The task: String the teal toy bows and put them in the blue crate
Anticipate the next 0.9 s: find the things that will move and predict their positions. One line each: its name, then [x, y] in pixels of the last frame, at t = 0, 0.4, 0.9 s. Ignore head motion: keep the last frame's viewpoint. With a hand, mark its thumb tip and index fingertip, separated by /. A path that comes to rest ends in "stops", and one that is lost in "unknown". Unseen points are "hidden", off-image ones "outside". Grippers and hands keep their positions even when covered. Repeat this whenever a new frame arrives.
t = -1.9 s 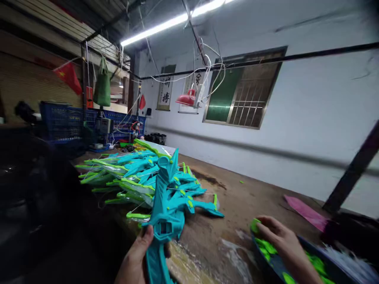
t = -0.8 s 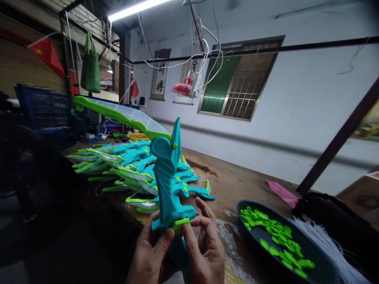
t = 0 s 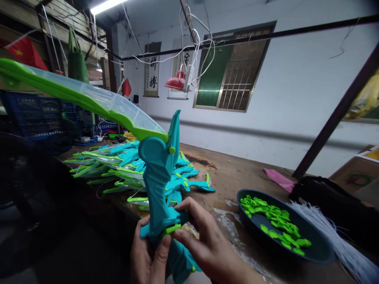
teal toy bow with green limbs: [161, 219] [161, 209] [163, 214]
small green plastic insert: [173, 229] [171, 218] [168, 222]
left hand: [168, 229]/[154, 217] [165, 218]/[163, 211] [167, 221]/[166, 216]
right hand: [176, 230]/[176, 216] [175, 218]/[171, 214] [176, 223]/[170, 227]

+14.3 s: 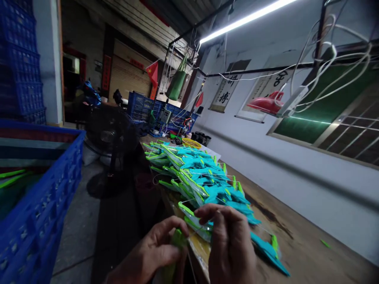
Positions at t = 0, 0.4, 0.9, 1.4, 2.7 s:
teal toy bow with green limbs: [172, 264] outside [179, 280] outside outside
thin white bowstring: [191, 264] [198, 274] [198, 265] [199, 274] outside
left hand: [184, 249]/[186, 237] [189, 237]/[188, 239] [195, 243]/[193, 249] [196, 249]/[194, 258] [192, 256]/[189, 265]
right hand: [220, 213]/[212, 214] [214, 205]/[208, 212] [200, 247]/[197, 255] [198, 257]/[199, 265] [200, 265]/[190, 266]

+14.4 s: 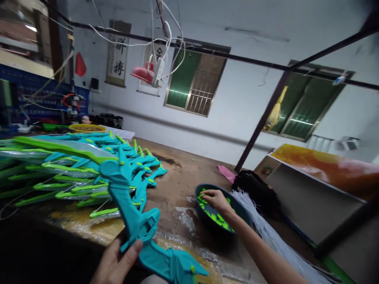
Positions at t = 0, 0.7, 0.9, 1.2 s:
teal toy bow with green limbs: [141, 229] [146, 238] [145, 238] [142, 240]
left hand: [137, 238]/[138, 228] [144, 245]/[151, 226] [145, 245]/[153, 225] [140, 246]/[149, 225]
right hand: [199, 194]/[199, 196] [156, 237]/[159, 239] [154, 238]/[159, 243] [158, 234]/[157, 237]

